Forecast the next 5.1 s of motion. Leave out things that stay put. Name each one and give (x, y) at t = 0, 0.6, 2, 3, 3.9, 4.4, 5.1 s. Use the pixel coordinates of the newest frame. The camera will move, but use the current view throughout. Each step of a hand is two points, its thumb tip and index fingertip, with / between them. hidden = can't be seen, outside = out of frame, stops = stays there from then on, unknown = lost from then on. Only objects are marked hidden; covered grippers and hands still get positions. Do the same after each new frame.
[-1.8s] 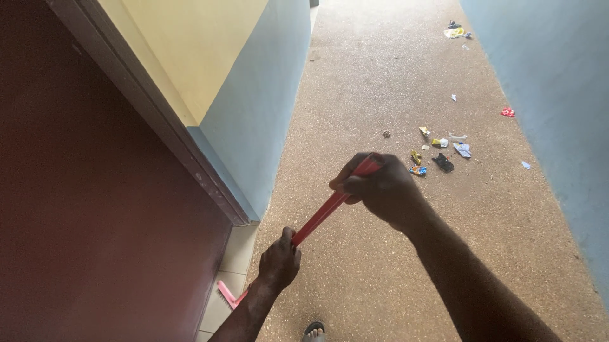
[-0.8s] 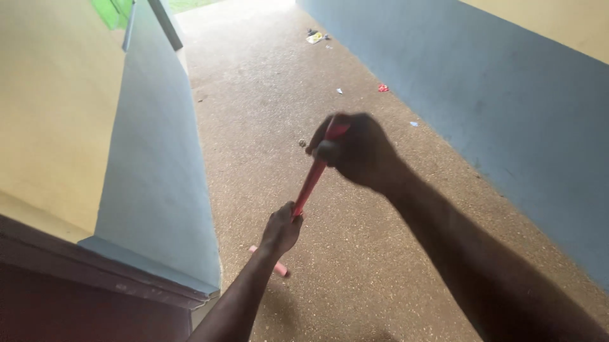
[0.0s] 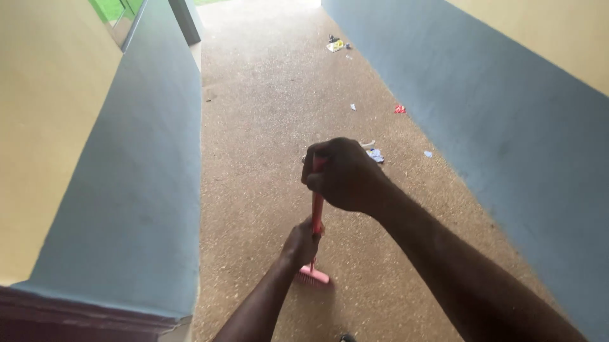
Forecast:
red-handled broom: (317, 220) (292, 212) (276, 162) (336, 142) (387, 145) (401, 108) (370, 96)
blue and orange wrapper: (340, 189) (340, 189) (340, 189) (340, 189) (340, 189) (326, 144) (316, 132)
gold foil wrapper: (335, 176) (335, 176) (335, 176) (335, 176) (335, 176) (319, 139) (311, 125)
left hand: (319, 231)/(319, 230) (288, 227)/(282, 227) (283, 179)/(281, 178) (332, 163)/(331, 162) (386, 168)/(380, 171) (395, 130)/(390, 121) (367, 122)/(366, 120)
right hand: (310, 183)/(310, 180) (321, 143)/(323, 143) (284, 122)/(283, 124) (342, 89)/(346, 85) (391, 77)/(393, 73) (430, 54)/(429, 46) (381, 35)/(387, 27)

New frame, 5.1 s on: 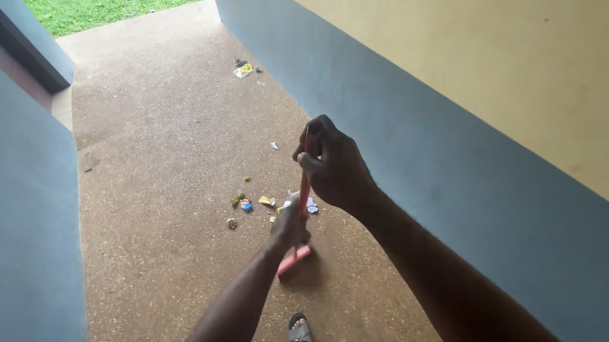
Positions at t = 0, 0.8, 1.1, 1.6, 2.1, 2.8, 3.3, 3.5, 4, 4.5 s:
red-handled broom: (304, 207) (321, 196) (294, 173) (336, 162) (305, 141) (315, 164) (327, 128) (344, 148) (303, 140) (386, 143)
left hand: (306, 216)/(303, 212) (343, 220)/(340, 222) (311, 185)/(306, 189) (350, 189)/(349, 191) (313, 158)/(309, 155) (320, 174)/(314, 165) (330, 149)/(330, 151) (347, 163)/(347, 159) (300, 164)/(294, 165) (387, 166)/(384, 172)
right hand: (303, 155)/(310, 144) (282, 130)/(293, 129) (275, 131)/(289, 134) (295, 90)/(289, 84) (296, 124)/(287, 119) (279, 115)/(272, 117) (326, 77)/(318, 70) (315, 79)/(305, 68) (294, 121)/(289, 120) (362, 73)/(358, 66)

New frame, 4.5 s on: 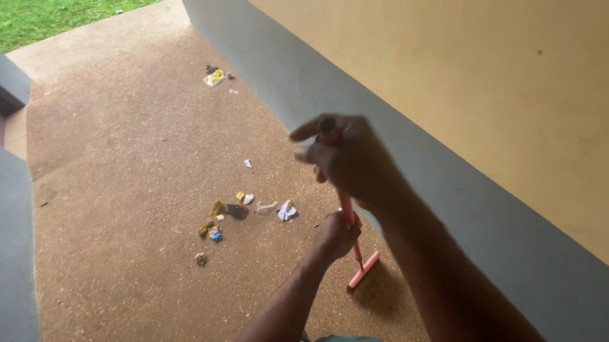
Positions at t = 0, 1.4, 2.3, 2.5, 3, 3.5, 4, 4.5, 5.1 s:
red-handled broom: (348, 215) (283, 121) (300, 88) (311, 100) (305, 78) (377, 111) (345, 73) (318, 120) (319, 77)
blue bottle cap: hidden (150, 142) (174, 198) stops
left hand: (356, 222)/(354, 227) (300, 148)/(299, 151) (319, 124)/(318, 123) (326, 134)/(325, 135) (308, 111)/(310, 107) (375, 139)/(376, 141) (344, 104)/(345, 106) (318, 148)/(320, 151) (324, 106)/(324, 109)
right hand: (299, 155)/(294, 143) (248, 64)/(243, 61) (266, 20)/(261, 23) (287, 34)/(285, 41) (330, 13)/(320, 11) (402, 63)/(400, 61) (393, 10)/(389, 6) (328, 73)/(326, 75) (325, 23)/(327, 28)

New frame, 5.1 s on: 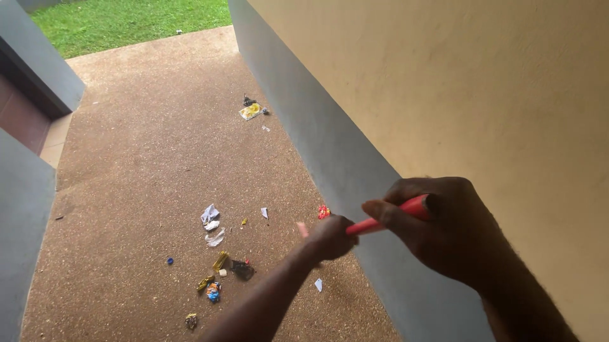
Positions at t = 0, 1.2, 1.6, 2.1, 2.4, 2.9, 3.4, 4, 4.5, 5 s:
red-handled broom: (353, 230) (316, 164) (295, 156) (283, 123) (276, 139) (260, 132) (253, 136) (240, 109) (229, 166) (230, 127)
red snack wrapper: (324, 212) hidden hidden (216, 123) (222, 133) (200, 150) (192, 166) stops
small white paper scrap: (265, 213) (265, 213) (265, 213) (265, 213) (265, 213) (199, 140) hidden hidden hidden hidden
left hand: (354, 241)/(353, 242) (325, 180)/(322, 181) (309, 156)/(309, 161) (295, 143)/(295, 139) (292, 153)/(292, 157) (270, 148)/(270, 152) (269, 159)/(269, 164) (253, 128)/(252, 124) (239, 188)/(232, 189) (240, 142)/(234, 138)
right hand: (376, 212)/(378, 212) (317, 142)/(317, 143) (285, 134)/(280, 135) (275, 89)/(273, 91) (256, 122)/(255, 125) (268, 98)/(273, 100) (233, 84)/(234, 79) (228, 74)/(235, 72) (218, 109)/(222, 112) (211, 95)/(216, 93)

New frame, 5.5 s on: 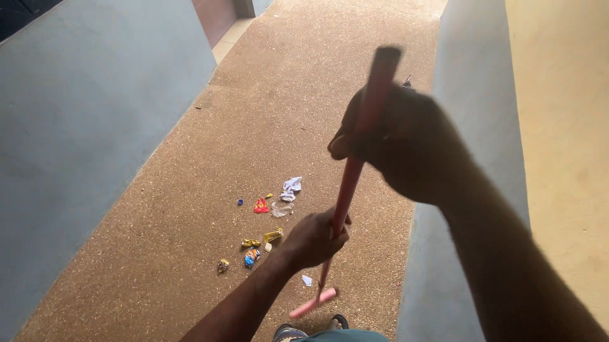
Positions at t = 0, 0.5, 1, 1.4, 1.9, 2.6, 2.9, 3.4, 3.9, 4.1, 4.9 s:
red-handled broom: (337, 226) (316, 199) (323, 244) (305, 213) (266, 210) (278, 146) (265, 166) (331, 155) (351, 139) (321, 169) (327, 116)
red snack wrapper: (261, 205) (261, 205) (261, 205) (261, 205) (261, 205) (266, 149) (284, 139) stops
crumpled white paper: (292, 185) (292, 185) (292, 185) (285, 175) (294, 144) stops
yellow wrapper: (273, 235) (269, 215) (303, 128) stops
small white paper scrap: (307, 280) (307, 280) (302, 193) (300, 166) (305, 115) stops
left hand: (349, 235)/(345, 228) (317, 203)/(318, 199) (329, 256)/(330, 258) (317, 203)/(317, 198) (272, 221)/(268, 218) (291, 160)/(287, 155) (280, 182)/(273, 182) (336, 171)/(328, 167) (351, 160)/(344, 157) (323, 189)/(317, 186) (326, 138)/(320, 140)
right hand: (337, 149)/(347, 143) (304, 184)/(321, 176) (316, 200)/(327, 196) (281, 234)/(282, 238) (304, 157)/(306, 160) (262, 112)/(267, 112) (303, 82)/(311, 80) (344, 107)/(349, 108) (417, 50)/(427, 53) (364, 94)/(368, 93) (364, 49)/(367, 54)

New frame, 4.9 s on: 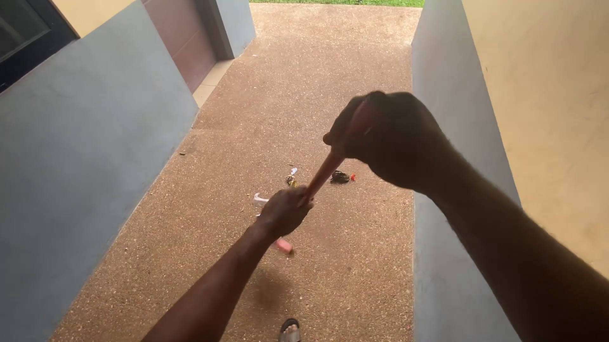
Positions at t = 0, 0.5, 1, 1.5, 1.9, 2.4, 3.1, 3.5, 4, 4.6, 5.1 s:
red-handled broom: (310, 192) (280, 256) (309, 189) (246, 206) (264, 212) (276, 173) (284, 157) (289, 140) (288, 204) (283, 148) (210, 210)
red snack wrapper: (273, 191) (273, 191) (273, 191) (273, 191) (273, 191) (244, 203) (214, 170) stops
blue and orange wrapper: (308, 189) (308, 189) (308, 189) (308, 189) (308, 189) (308, 189) (308, 189) (308, 189) (308, 189) (307, 110) (299, 59)
crumpled white paper: (283, 195) (283, 195) (283, 195) (283, 195) (283, 195) (281, 163) (284, 119) stops
gold foil wrapper: (280, 206) (280, 206) (280, 206) (280, 206) (280, 206) (294, 173) hidden hidden (295, 124) hidden hidden
small brown crumpled wrapper: (290, 181) (290, 181) (290, 181) (290, 181) (290, 181) (273, 154) (279, 114) stops
left hand: (313, 202)/(308, 202) (288, 271)/(282, 269) (334, 197)/(335, 186) (256, 223)/(253, 219) (277, 230)/(271, 227) (292, 184)/(291, 182) (292, 170)/(289, 176) (301, 158)/(296, 164) (298, 223)/(293, 225) (301, 165)/(297, 163) (218, 228)/(216, 226)
right hand: (336, 143)/(340, 146) (293, 202)/(290, 201) (288, 187)/(292, 186) (275, 148)/(277, 149) (272, 165)/(271, 165) (278, 125)/(284, 132) (288, 123)/(289, 123) (300, 83)/(302, 87) (301, 147)/(299, 149) (278, 120)/(280, 116) (229, 159)/(231, 160)

